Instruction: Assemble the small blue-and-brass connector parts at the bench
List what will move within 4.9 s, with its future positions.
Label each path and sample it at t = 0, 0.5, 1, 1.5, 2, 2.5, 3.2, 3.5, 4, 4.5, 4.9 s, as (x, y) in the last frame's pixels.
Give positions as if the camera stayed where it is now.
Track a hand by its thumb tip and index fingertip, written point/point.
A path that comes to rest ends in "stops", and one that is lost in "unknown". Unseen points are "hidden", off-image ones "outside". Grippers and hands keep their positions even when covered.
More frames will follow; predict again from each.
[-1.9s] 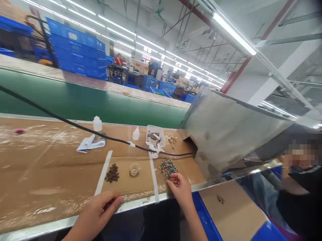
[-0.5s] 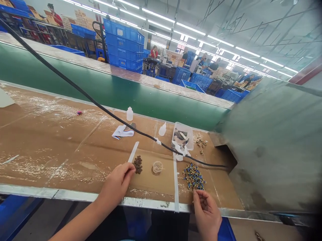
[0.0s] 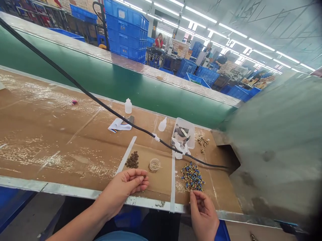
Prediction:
thin wooden toothpick: (156, 166) (156, 166) (156, 166) (156, 166) (157, 166) (157, 167) (152, 173) (151, 173) (151, 172) (158, 165) (158, 166)
right hand: (191, 194)/(193, 193) (191, 193)/(193, 193) (175, 188)/(174, 187) (165, 180)/(163, 181) (162, 169)/(160, 166) (161, 168)/(159, 169) (159, 172)/(157, 177) (159, 173)/(156, 177) (159, 173)/(157, 177) (165, 167)/(164, 169) (163, 167)/(163, 169)

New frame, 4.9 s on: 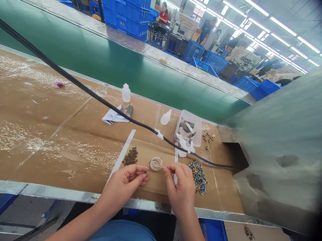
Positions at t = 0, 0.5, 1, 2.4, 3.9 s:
left hand: (147, 175)/(150, 170) (148, 175)/(149, 170) (149, 175)/(149, 170) (148, 175)/(149, 171) (155, 185)/(152, 180)
right hand: (166, 169)/(165, 171) (167, 170)/(166, 172) (165, 170)/(163, 173) (169, 170)/(168, 173) (189, 189)/(184, 184)

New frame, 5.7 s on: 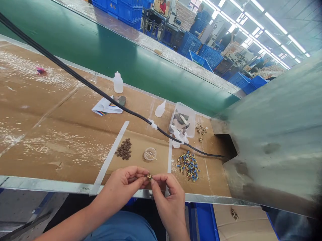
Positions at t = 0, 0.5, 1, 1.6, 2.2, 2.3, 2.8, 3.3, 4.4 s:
left hand: (148, 179)/(149, 176) (148, 179)/(151, 176) (144, 180)/(149, 174) (143, 183)/(148, 172) (142, 184)/(149, 172) (143, 184)/(148, 171) stops

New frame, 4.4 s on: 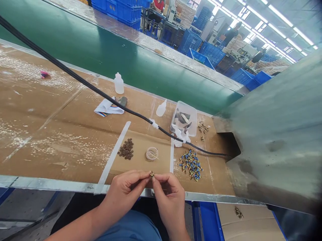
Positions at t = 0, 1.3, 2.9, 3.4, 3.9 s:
blue-and-brass connector: (152, 174) (153, 174) hidden (222, 167) (214, 166)
left hand: (147, 181)/(154, 176) (147, 182)/(154, 175) (147, 178)/(148, 170) unknown
right hand: (155, 180)/(153, 180) (156, 179)/(153, 180) (178, 175)/(174, 172) (220, 167)/(220, 167) (216, 168)/(216, 169)

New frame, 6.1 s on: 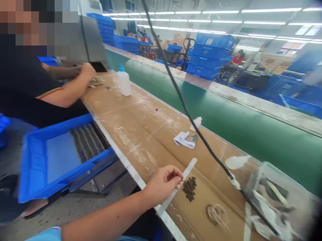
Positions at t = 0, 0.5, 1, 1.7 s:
thin wooden toothpick: (222, 220) (222, 220) (230, 224) (230, 221)
left hand: (184, 179)/(186, 181) (216, 221)/(214, 219) (217, 226)/(211, 218) (213, 226)/(210, 219)

